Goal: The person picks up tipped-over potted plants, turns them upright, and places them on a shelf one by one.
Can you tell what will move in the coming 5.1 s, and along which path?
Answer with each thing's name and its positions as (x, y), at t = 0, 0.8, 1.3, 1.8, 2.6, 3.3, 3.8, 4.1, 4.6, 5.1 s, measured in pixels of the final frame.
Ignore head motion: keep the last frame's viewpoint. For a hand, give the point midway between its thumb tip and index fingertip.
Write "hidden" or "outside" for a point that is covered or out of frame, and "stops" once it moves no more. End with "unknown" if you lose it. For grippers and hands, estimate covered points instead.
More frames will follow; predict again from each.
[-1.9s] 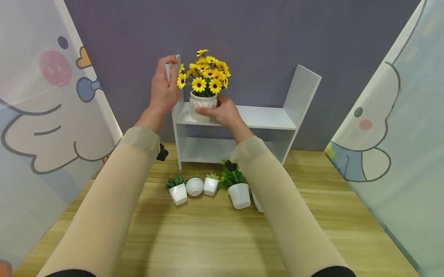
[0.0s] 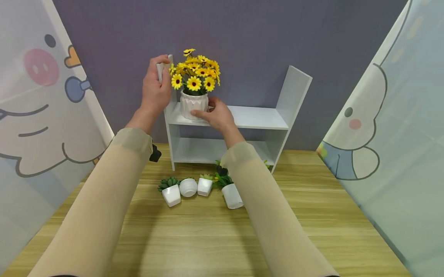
red flowers in smooth white pot: hidden (259, 190) (259, 190) (259, 190) (260, 190) (263, 188) (264, 184) stops
right hand: (198, 102) (228, 124) (263, 160) (282, 188) (270, 197) (271, 195) (272, 192) (272, 193) (270, 191) (269, 190)

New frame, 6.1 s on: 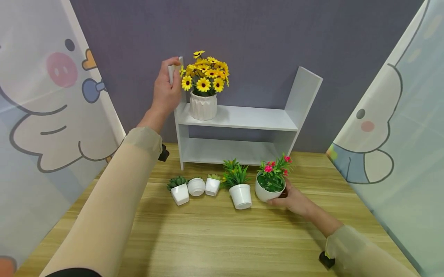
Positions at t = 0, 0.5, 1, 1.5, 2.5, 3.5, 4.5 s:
red flowers in smooth white pot: (271, 182) (271, 180) (270, 167) (269, 151) (258, 116) (246, 100) (243, 99)
right hand: (273, 192) (277, 186) (272, 176) (269, 161) (259, 126) (249, 108) (243, 106)

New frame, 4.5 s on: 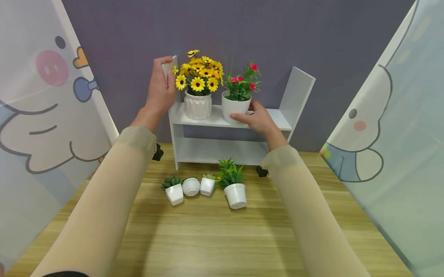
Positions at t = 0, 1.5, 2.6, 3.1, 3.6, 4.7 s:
right hand: (237, 106) (239, 106) (258, 149) (259, 175) (253, 192) (238, 200)

